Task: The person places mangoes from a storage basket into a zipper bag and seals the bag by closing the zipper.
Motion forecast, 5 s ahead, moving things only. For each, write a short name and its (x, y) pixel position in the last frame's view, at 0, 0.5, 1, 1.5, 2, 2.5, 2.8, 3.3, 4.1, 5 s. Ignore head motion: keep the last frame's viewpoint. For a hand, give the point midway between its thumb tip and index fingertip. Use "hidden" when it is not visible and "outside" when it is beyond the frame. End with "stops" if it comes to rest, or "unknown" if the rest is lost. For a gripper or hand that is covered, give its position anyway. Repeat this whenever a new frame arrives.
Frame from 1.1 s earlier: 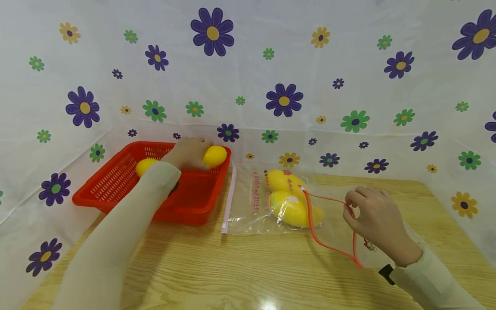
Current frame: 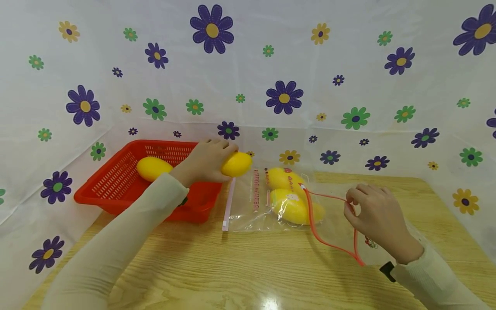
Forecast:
smaller yellow mango: (233, 164) (244, 171) (256, 177) (266, 184) (276, 192) (287, 199) (295, 204) (311, 214) (331, 222) (344, 230)
left hand: (229, 165) (239, 170) (249, 176) (258, 184) (267, 189) (276, 196) (284, 202) (298, 211) (316, 218) (326, 225)

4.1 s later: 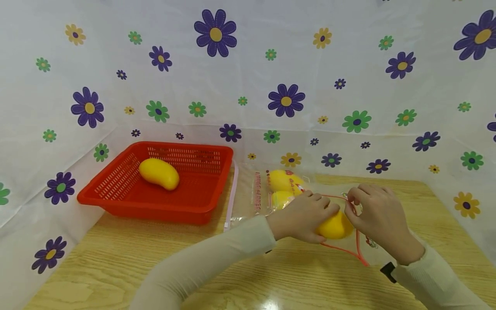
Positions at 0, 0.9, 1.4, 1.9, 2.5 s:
smaller yellow mango: (332, 225) (345, 232) (349, 236) (352, 237) (356, 235)
left hand: (318, 220) (327, 227) (330, 232) (333, 233) (337, 229)

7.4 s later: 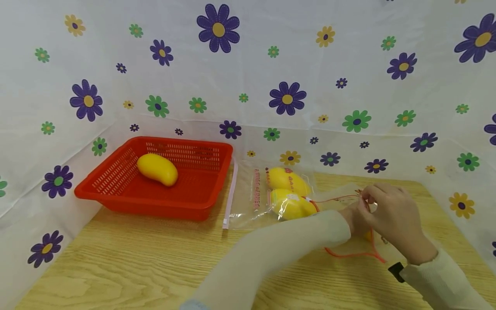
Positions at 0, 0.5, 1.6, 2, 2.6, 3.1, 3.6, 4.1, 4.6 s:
smaller yellow mango: (369, 233) hidden (361, 223) stops

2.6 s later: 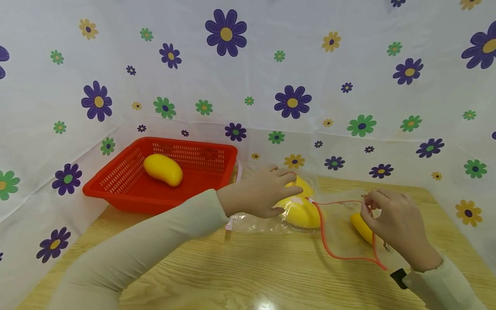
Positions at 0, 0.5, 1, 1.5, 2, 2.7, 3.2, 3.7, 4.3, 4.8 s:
larger yellow mango: (164, 169) (164, 169) (164, 169) (164, 169) (164, 169) (171, 169) hidden hidden (173, 169) (179, 169)
left hand: (282, 198) (247, 169) (215, 156) (191, 152) (178, 151) (174, 158) unknown

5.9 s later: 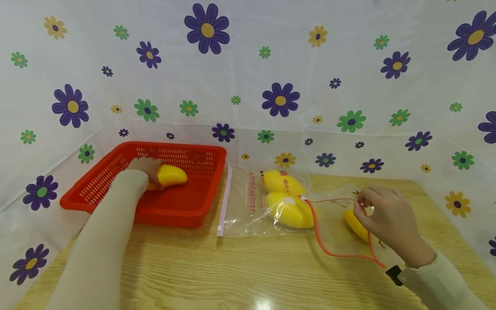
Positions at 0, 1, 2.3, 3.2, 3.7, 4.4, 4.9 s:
larger yellow mango: (167, 176) (169, 176) (170, 176) (170, 176) (173, 168) (182, 162) (189, 162)
left hand: (163, 174) (167, 174) (169, 174) (169, 173) (171, 167) (178, 164) (184, 163)

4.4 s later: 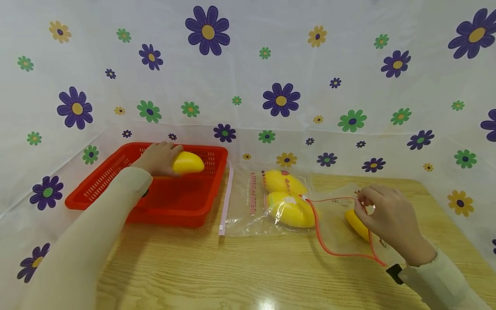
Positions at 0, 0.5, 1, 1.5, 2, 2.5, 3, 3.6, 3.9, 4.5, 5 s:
larger yellow mango: (184, 163) (191, 162) (195, 162) (207, 165) (214, 165) (238, 177) (254, 186) (272, 195) (282, 200) (298, 210) (312, 217)
left hand: (180, 164) (186, 163) (190, 163) (202, 165) (210, 165) (230, 176) (246, 185) (262, 191) (271, 196) (285, 203) (298, 210)

